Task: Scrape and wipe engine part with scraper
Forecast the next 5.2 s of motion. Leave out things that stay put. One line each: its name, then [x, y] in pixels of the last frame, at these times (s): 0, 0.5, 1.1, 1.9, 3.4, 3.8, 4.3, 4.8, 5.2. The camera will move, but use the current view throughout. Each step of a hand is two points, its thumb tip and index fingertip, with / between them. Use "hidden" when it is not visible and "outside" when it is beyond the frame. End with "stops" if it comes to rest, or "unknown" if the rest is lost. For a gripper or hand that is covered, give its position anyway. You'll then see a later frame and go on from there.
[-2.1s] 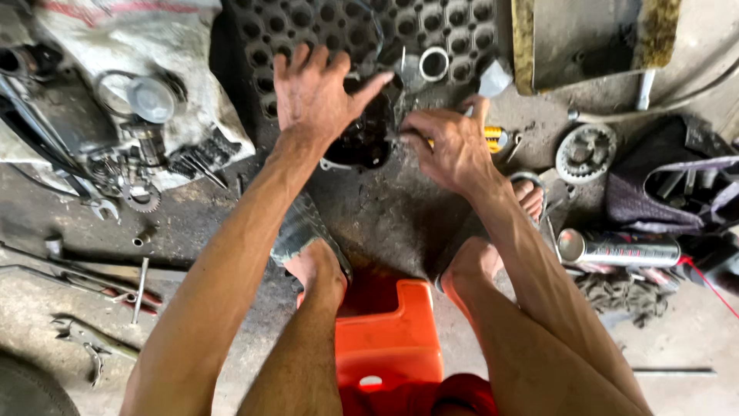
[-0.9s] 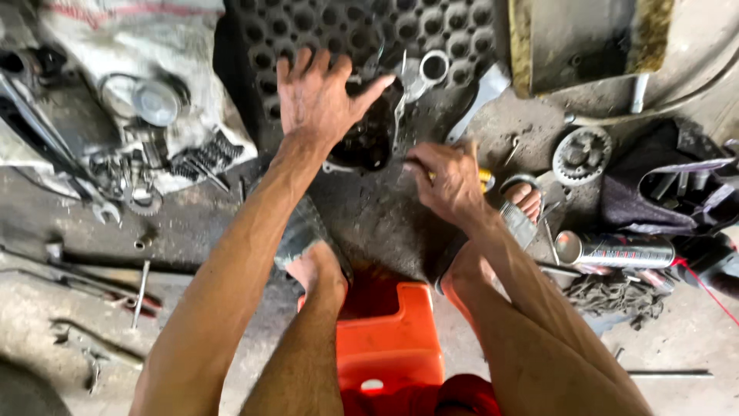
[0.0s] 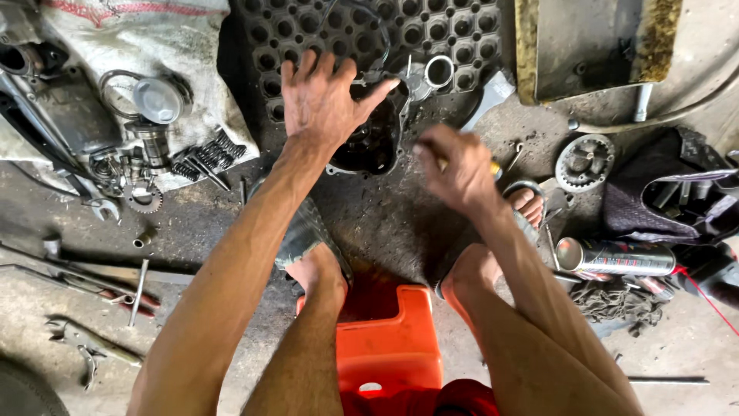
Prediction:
yellow utility knife: [460, 162] [462, 145] [470, 145] [467, 138] [461, 186] [451, 185] [449, 197] [444, 200] [452, 178]
left hand: [396, 84]/[342, 74] [399, 82]/[347, 72] [399, 83]/[344, 75] [401, 84]/[346, 75] [386, 93]/[326, 92] [387, 90]/[329, 92] [388, 88]/[332, 95] [386, 99]/[331, 113] [373, 84]/[335, 98]
right hand: [425, 144]/[419, 151] [412, 133]/[417, 140] [420, 133]/[429, 138] [423, 129]/[421, 137] [447, 249]/[449, 262] [412, 163]/[420, 173] [418, 187]/[416, 199] [410, 177]/[408, 181] [420, 156]/[421, 157]

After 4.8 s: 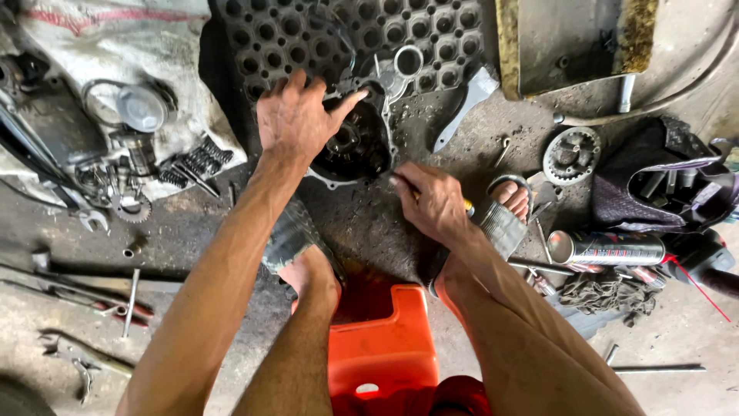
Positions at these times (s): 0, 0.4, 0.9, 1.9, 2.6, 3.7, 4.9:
round metal engine stator cover: [351, 132] [353, 114] [359, 105] stops
yellow utility knife: [431, 194] [438, 172] [447, 159] hidden [449, 172] [445, 174] [457, 164]
left hand: [368, 95]/[314, 112] [353, 81]/[316, 97] [356, 71]/[317, 76] [356, 69]/[316, 75] [359, 66]/[318, 77] [358, 68]/[317, 75] [354, 72]/[316, 79]
right hand: [396, 173]/[394, 177] [405, 151]/[406, 153] [419, 133]/[413, 141] [416, 146]/[416, 146] [412, 147]/[415, 147] [411, 148]/[414, 148] [422, 140]/[423, 139]

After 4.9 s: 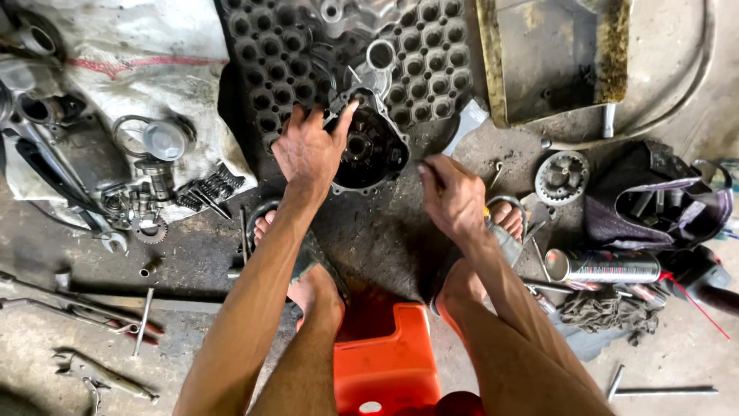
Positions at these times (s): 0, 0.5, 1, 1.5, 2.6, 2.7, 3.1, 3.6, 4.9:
yellow utility knife: [453, 192] [436, 202] [435, 205] [427, 221] [427, 216] [427, 218] [422, 227] [427, 203] [444, 212]
right hand: [420, 171]/[420, 170] [410, 182]/[411, 187] [412, 182]/[411, 187] [405, 188]/[406, 192] [408, 187]/[408, 190] [408, 185]/[407, 191] [402, 199]/[397, 207] [404, 180]/[405, 187] [408, 185]/[403, 194]

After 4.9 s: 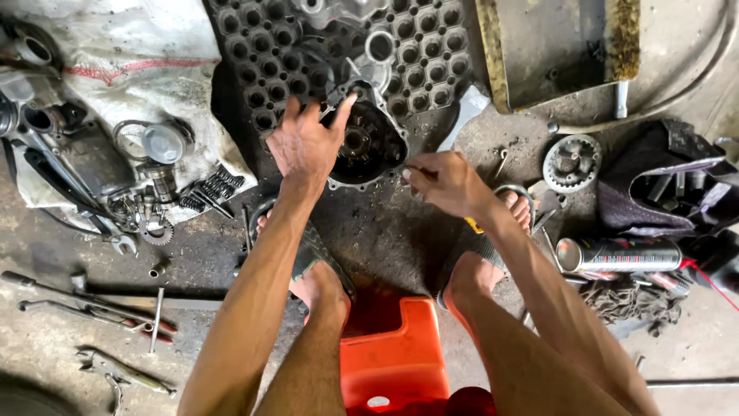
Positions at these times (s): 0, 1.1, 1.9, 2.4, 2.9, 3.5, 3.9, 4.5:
round metal engine stator cover: [365, 136] [360, 135] [358, 139] [351, 132] [355, 130] [353, 130] [355, 133] [351, 157]
yellow utility knife: [446, 202] [444, 160] [428, 132] [444, 202] [431, 213] [429, 202] [431, 194] [444, 201]
left hand: [353, 97]/[319, 126] [356, 100]/[319, 113] [356, 104]/[319, 120] [373, 192]/[377, 171] [392, 224]/[375, 223] [382, 177]/[379, 176] [404, 223]/[391, 222] [382, 145]/[381, 128]
right hand: [408, 176]/[404, 186] [395, 163]/[403, 167] [390, 166]/[401, 171] [415, 200]/[407, 202] [419, 175]/[409, 188] [414, 161]/[408, 176] [416, 156]/[411, 174] [427, 172]/[422, 174]

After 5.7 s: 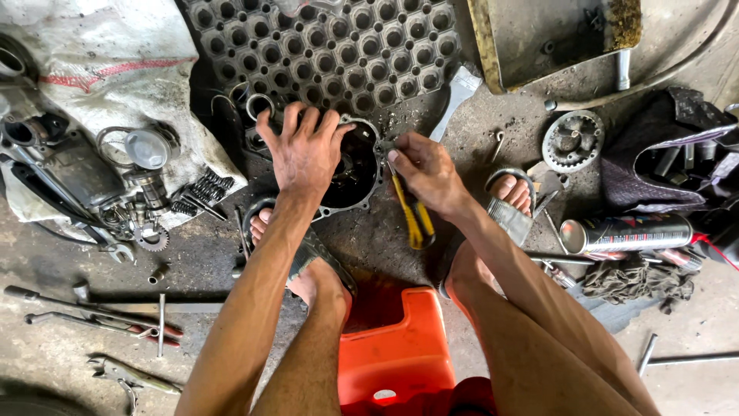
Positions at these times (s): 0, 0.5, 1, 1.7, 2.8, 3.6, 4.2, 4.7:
yellow utility knife: [409, 202] [426, 177] [434, 182] [438, 176] [439, 171] [439, 174] [442, 171] [434, 153]
right hand: [390, 157]/[388, 161] [390, 169]/[392, 167] [398, 167]/[403, 169] [386, 172]/[393, 172] [382, 170]/[389, 173] [386, 171]/[391, 171] [391, 166]/[396, 166] [397, 142]/[393, 150]

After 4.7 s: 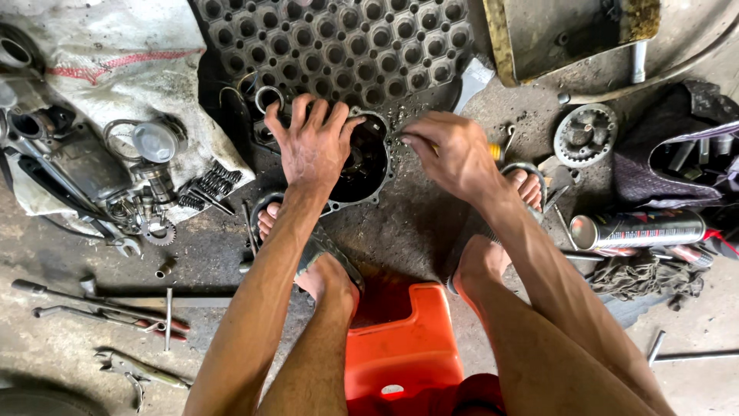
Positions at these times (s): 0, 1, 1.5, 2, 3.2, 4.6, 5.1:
yellow utility knife: [450, 144] [456, 112] [457, 111] [455, 99] [454, 85] [460, 144] [458, 147]
right hand: [412, 133]/[408, 141] [402, 124]/[403, 130] [398, 125]/[401, 131] [396, 114]/[398, 114] [401, 106]/[406, 120] [408, 137]/[408, 142] [411, 145]/[413, 146]

